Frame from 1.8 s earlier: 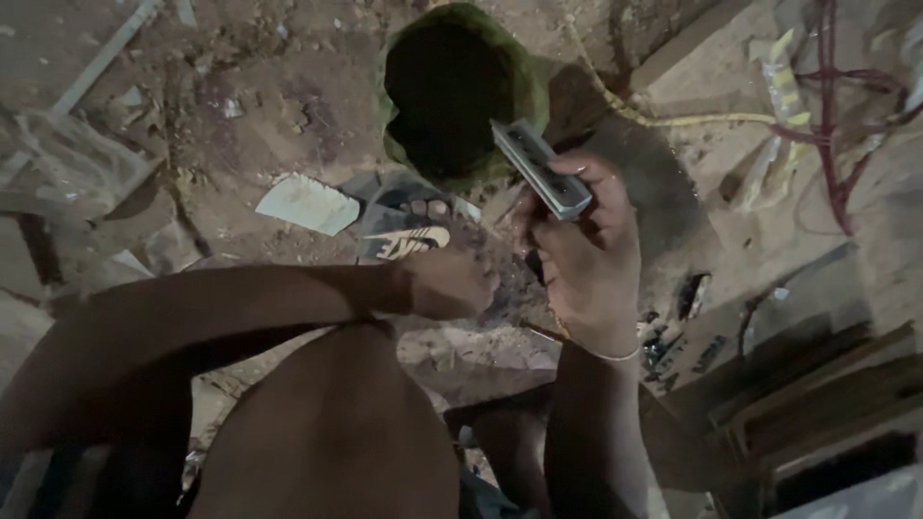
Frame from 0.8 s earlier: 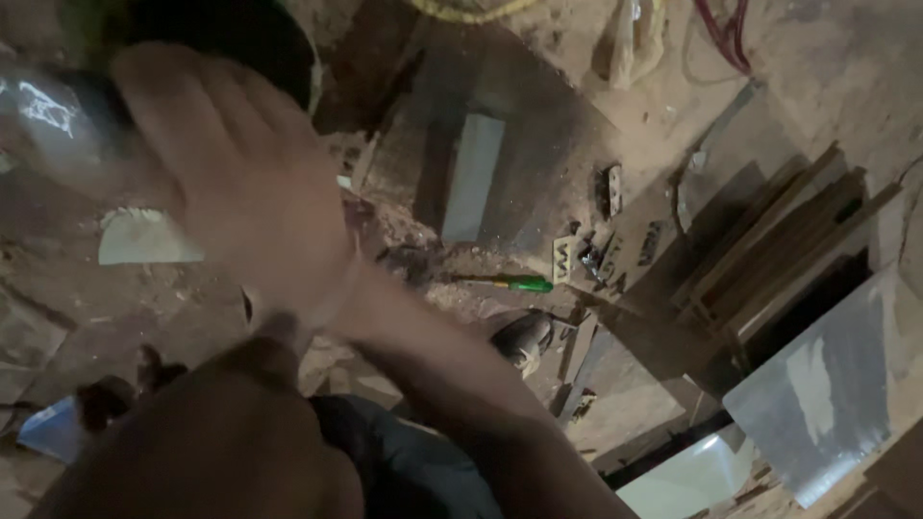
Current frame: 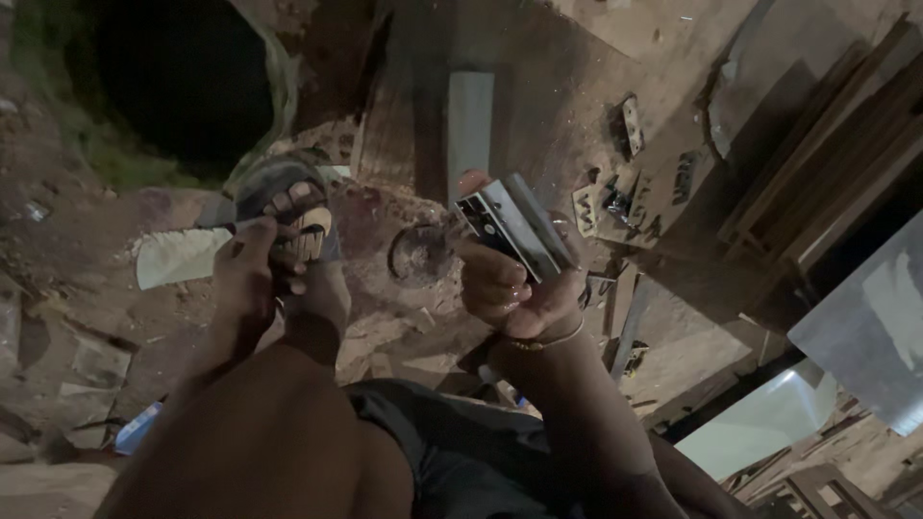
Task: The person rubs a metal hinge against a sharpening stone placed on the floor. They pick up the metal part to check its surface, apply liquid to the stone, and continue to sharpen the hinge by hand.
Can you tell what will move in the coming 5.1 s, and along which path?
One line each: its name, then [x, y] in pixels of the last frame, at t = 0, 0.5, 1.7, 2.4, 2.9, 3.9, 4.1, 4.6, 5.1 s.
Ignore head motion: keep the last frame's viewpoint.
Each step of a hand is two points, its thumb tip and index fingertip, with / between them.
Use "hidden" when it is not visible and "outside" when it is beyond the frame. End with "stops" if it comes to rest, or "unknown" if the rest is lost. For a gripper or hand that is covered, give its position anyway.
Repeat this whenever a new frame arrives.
metal hinge-like blade holder: [515, 231] [525, 237] [535, 239] [509, 179] [518, 167] [507, 125] [515, 120] [511, 159] [514, 173]
right hand: [552, 208]/[469, 180] [572, 220]/[487, 196] [572, 212]/[510, 196] [502, 177]/[532, 138] [508, 164]/[520, 152] [503, 129]/[534, 90] [506, 114]/[522, 86] [509, 159]/[517, 122] [511, 182]/[549, 126]

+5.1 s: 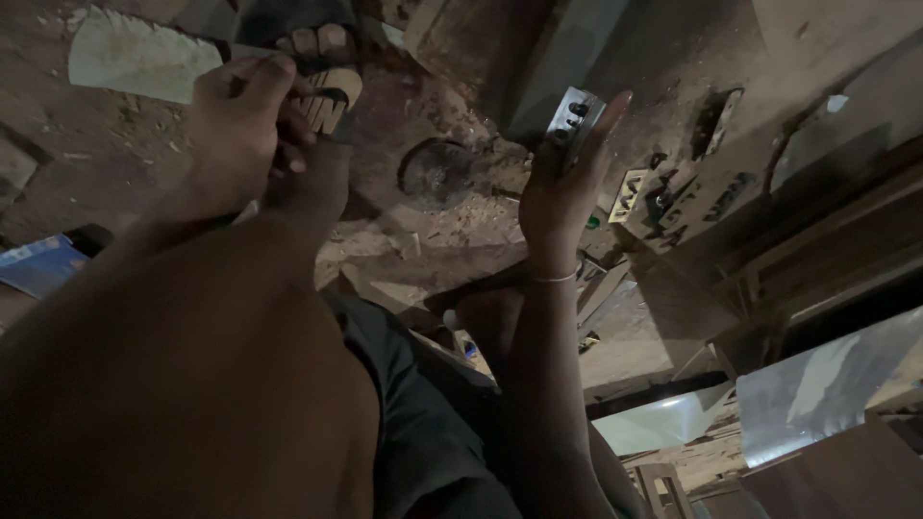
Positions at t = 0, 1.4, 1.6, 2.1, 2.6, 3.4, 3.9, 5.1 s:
metal hinge-like blade holder: [573, 124] [551, 136] [555, 129] [568, 109] [581, 88] [584, 80] [587, 73] hidden
right hand: [563, 133]/[640, 85] [559, 139]/[614, 98] [595, 70]/[659, 21] [606, 70]/[664, 16] [585, 105]/[636, 54] [602, 75]/[669, 10] [576, 108]/[640, 68] [601, 85]/[666, 17]

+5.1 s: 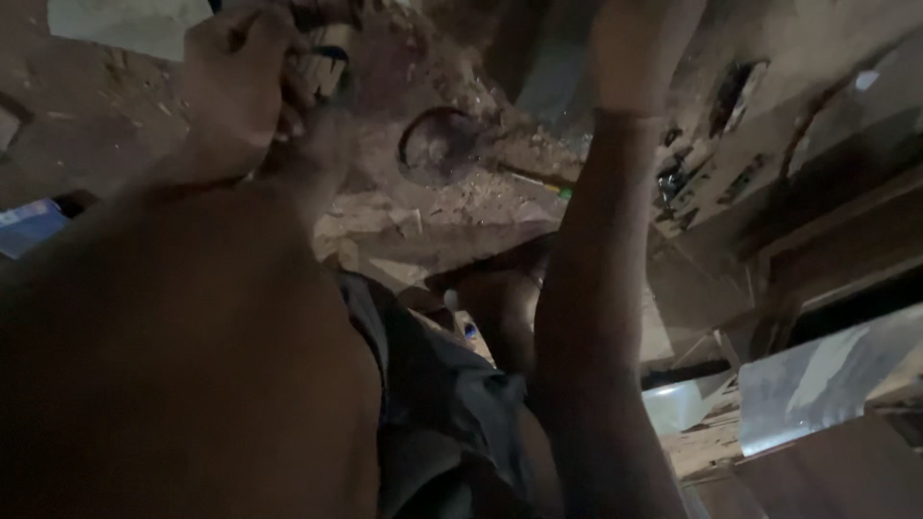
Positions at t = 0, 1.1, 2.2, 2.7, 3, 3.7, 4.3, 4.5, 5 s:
metal hinge-like blade holder: hidden [556, 127] hidden hidden [570, 102] [569, 97] [568, 92] outside outside
right hand: [618, 55]/outside [557, 133]/[570, 99] [600, 38]/outside [607, 43]/outside [567, 107]/[637, 59] [602, 59]/outside [553, 96]/[635, 45] [608, 26]/outside outside

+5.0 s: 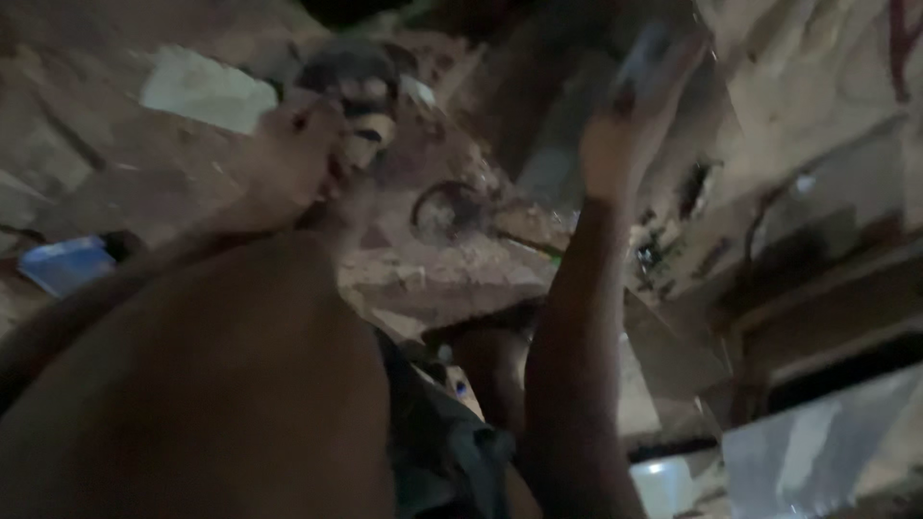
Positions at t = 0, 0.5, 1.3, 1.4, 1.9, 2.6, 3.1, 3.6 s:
metal hinge-like blade holder: [643, 61] [647, 48] [614, 119] [653, 48] [680, 36] [615, 235] [688, 207] [638, 221]
right hand: [610, 101]/[687, 56] [611, 106]/[683, 65] [604, 135]/[673, 94] [622, 113]/[693, 64] [654, 73]/[739, 20] [601, 245]/[616, 225] [659, 206]/[672, 219] [613, 228]/[640, 205]

